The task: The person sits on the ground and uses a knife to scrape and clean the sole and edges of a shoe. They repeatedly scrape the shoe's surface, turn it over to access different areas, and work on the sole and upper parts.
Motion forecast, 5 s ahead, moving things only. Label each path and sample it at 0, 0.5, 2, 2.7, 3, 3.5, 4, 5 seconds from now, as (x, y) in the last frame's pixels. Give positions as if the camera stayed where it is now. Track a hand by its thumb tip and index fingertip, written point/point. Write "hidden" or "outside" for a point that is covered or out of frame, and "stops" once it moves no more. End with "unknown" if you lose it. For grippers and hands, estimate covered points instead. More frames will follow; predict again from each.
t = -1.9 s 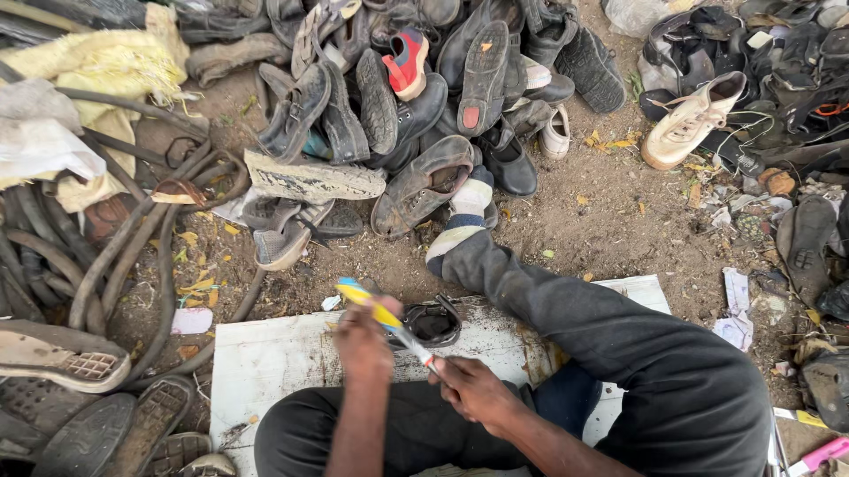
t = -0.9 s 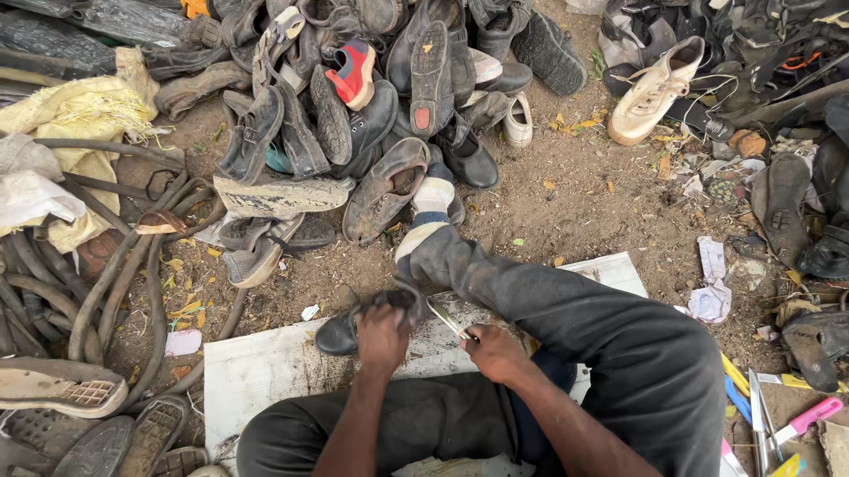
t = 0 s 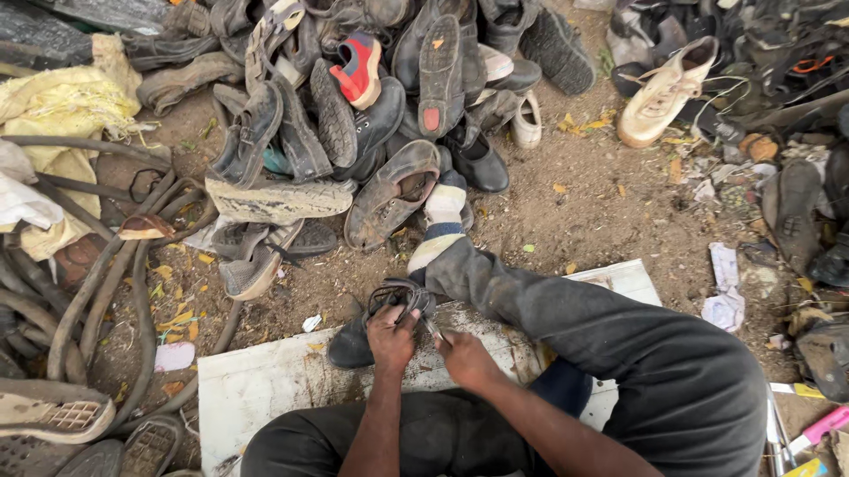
steel-bladed knife: (435, 333) (436, 323) (446, 348) (432, 353) (435, 363) (419, 396) (403, 414) (414, 373)
black lace-up shoe: (374, 326) (390, 333) (404, 303) (408, 306) (412, 313) (404, 319) (393, 318) (396, 325)
left hand: (418, 312)/(410, 309) (415, 296)/(410, 298) (403, 290)/(394, 290) (419, 310)/(416, 306) (416, 316)/(413, 311) (383, 302)/(386, 296) (368, 296)/(372, 295) (393, 294)/(388, 295)
right hand: (438, 341)/(443, 347) (438, 333)/(436, 334) (451, 370)/(455, 371) (435, 379)/(438, 377) (432, 379)/(437, 383) (412, 400)/(416, 408) (405, 442)/(403, 447) (424, 326)/(419, 304)

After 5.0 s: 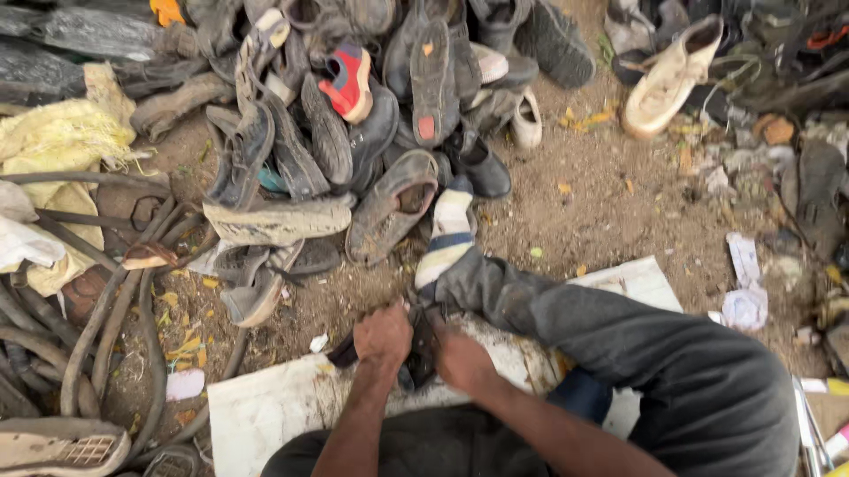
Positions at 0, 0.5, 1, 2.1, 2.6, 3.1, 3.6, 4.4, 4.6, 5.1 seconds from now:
steel-bladed knife: (427, 390) (432, 369) hidden (467, 363) (457, 359) (447, 362) (471, 319) (461, 344) (467, 342) (467, 338)
black lace-up shoe: (405, 347) (395, 348) (388, 408) (323, 434) (416, 332) (341, 275) hidden hidden hidden hidden
grey mesh sneaker with white stripes: (257, 293) (257, 293) (257, 293) (257, 293) (257, 293) (257, 293) (257, 293) (257, 293) (253, 294) (293, 334)
dirty white shoe: (277, 220) (277, 220) (277, 220) (277, 220) (277, 220) (277, 220) (277, 220) (277, 220) (277, 220) (292, 281)
left hand: (401, 311)/(397, 311) (376, 321)/(364, 312) (361, 404)/(348, 399) (354, 418)/(346, 413) (423, 346)/(383, 327) (410, 307)/(373, 306) (413, 346)/(379, 349) (295, 304)/(271, 292) (286, 301)/(266, 291) (304, 366)/(278, 361)
right hand: (435, 341)/(428, 319) (431, 384)/(428, 366) (428, 407)/(422, 397) (495, 388)/(485, 366) (459, 372)/(450, 345) (463, 389)/(458, 364) (484, 349)/(479, 332) (477, 374)/(469, 352) (484, 371)/(476, 350) (484, 371)/(475, 340)

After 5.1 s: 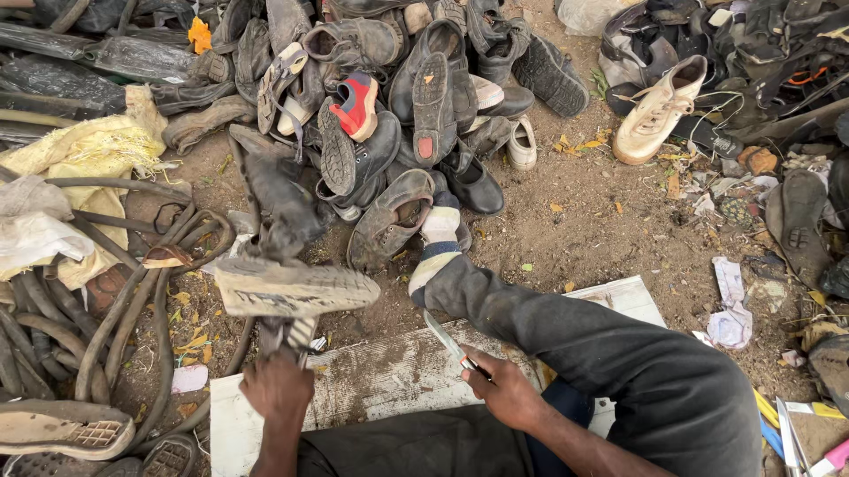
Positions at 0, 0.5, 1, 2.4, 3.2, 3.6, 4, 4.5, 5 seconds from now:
steel-bladed knife: (451, 346) (454, 352) (452, 349) (407, 358) (449, 401) (463, 408) (482, 423) (468, 409) (455, 410)
grey mesh sneaker with white stripes: (289, 337) (325, 344) (385, 328) (397, 327) (413, 330) (429, 326) (443, 338) (448, 345) (457, 352)
dirty white shoe: (292, 288) (253, 246) stops
left hand: (300, 372)/(276, 366) (339, 389)/(303, 369) (386, 363)/(387, 356) (401, 378)/(404, 370) (426, 377)/(420, 372) (443, 372)/(446, 374) (450, 362)/(454, 364) (452, 358)/(452, 359) (444, 382)/(463, 373)
right hand: (466, 377)/(459, 349) (467, 379)/(463, 352) (468, 385)/(460, 353) (433, 385)/(429, 366) (450, 407)/(453, 418) (463, 425)/(466, 422) (480, 437)/(486, 424) (464, 430)/(465, 435) (459, 419)/(452, 431)

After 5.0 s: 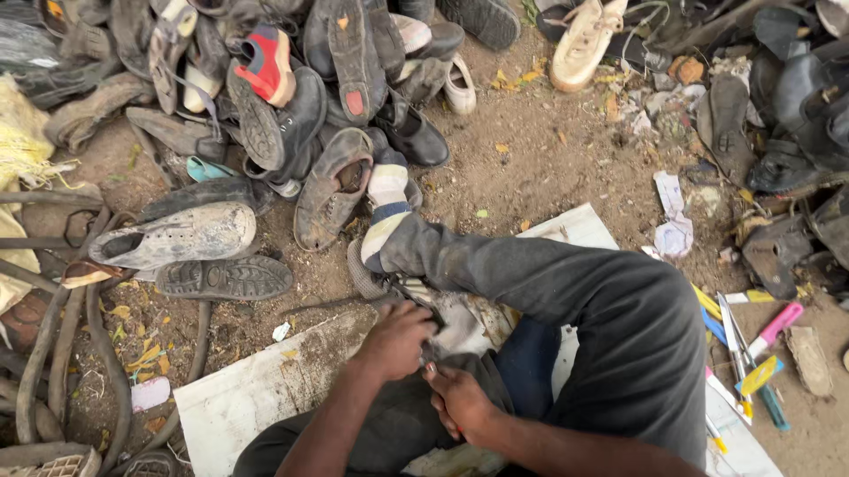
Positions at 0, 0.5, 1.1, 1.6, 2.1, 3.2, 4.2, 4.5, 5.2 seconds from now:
steel-bladed knife: (430, 362) (440, 327) (420, 311) (414, 324) (402, 331) (417, 313) (427, 388) (434, 366) (427, 401)
grey mesh sneaker with white stripes: (422, 307) (350, 363) (355, 336) (349, 336) (350, 341) (374, 297) (371, 310) (378, 308) (369, 318)
left hand: (414, 338)/(432, 325) (409, 326)/(399, 316) (391, 290)/(387, 290) (370, 291)/(374, 295) (339, 303)/(339, 300) (377, 287)/(371, 286) (348, 289)/(353, 292) (348, 289)/(355, 287) (336, 294)/(341, 296)
right hand: (434, 369)/(430, 381) (440, 345)/(445, 342) (425, 327)/(431, 317) (414, 329)/(416, 325) (409, 349)/(412, 344) (417, 324)/(423, 324) (426, 405)/(430, 394) (429, 387)/(430, 379) (433, 434)/(440, 427)

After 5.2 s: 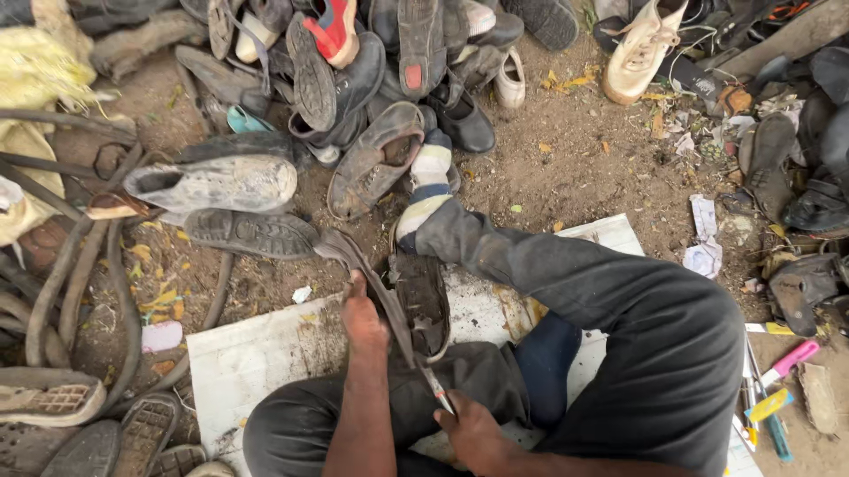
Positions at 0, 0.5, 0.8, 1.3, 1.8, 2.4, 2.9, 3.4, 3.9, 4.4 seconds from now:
steel-bladed knife: (436, 388) (454, 402) (463, 343) (444, 355) (458, 326) (402, 280) (407, 324) (403, 318) (415, 336) (444, 353)
grey mesh sneaker with white stripes: (389, 299) (396, 290) (384, 297) (385, 295) (387, 301) (388, 319) (380, 338) (376, 336) (370, 340) (400, 382)
left hand: (359, 272)/(362, 274) (433, 350)/(416, 311) (406, 355)/(411, 346) (412, 333)/(406, 327) (396, 298)/(374, 243) (387, 281)/(376, 278) (377, 297)/(359, 292) (373, 330)/(354, 324) (403, 374)/(388, 367) (437, 422)/(423, 417)
right hand: (440, 421)/(447, 415) (469, 426)/(471, 404) (481, 387)/(485, 369) (455, 395)/(460, 386) (475, 370)/(476, 353) (413, 302)/(411, 285) (418, 340)/(416, 328) (425, 338)/(421, 326) (439, 354)/(431, 332) (477, 377)/(460, 351)

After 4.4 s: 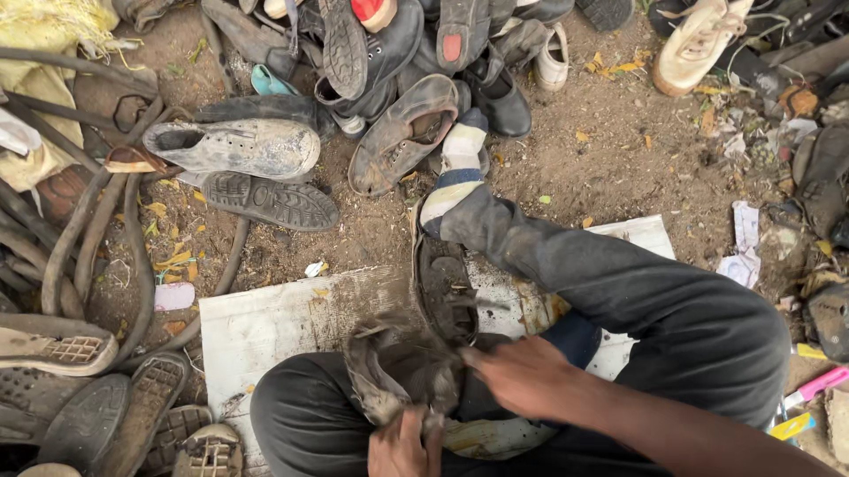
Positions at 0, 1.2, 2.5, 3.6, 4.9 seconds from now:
steel-bladed knife: (451, 348) (487, 293) (398, 293) (467, 338) (449, 300)
grey mesh sneaker with white stripes: (401, 371) (314, 248) (314, 248) (314, 248) hidden
dark sneaker sole with pale rim: (444, 281) (435, 295) (416, 285) (410, 277) (418, 294)
left hand: (437, 417)/(423, 410) (441, 331)/(431, 307) (378, 316)/(365, 302) (433, 282)/(426, 278) (396, 293)/(386, 302)
right hand: (483, 377)/(467, 348) (501, 320)/(501, 295) (418, 312)/(418, 307) (473, 349)/(469, 323) (472, 327)/(471, 300)

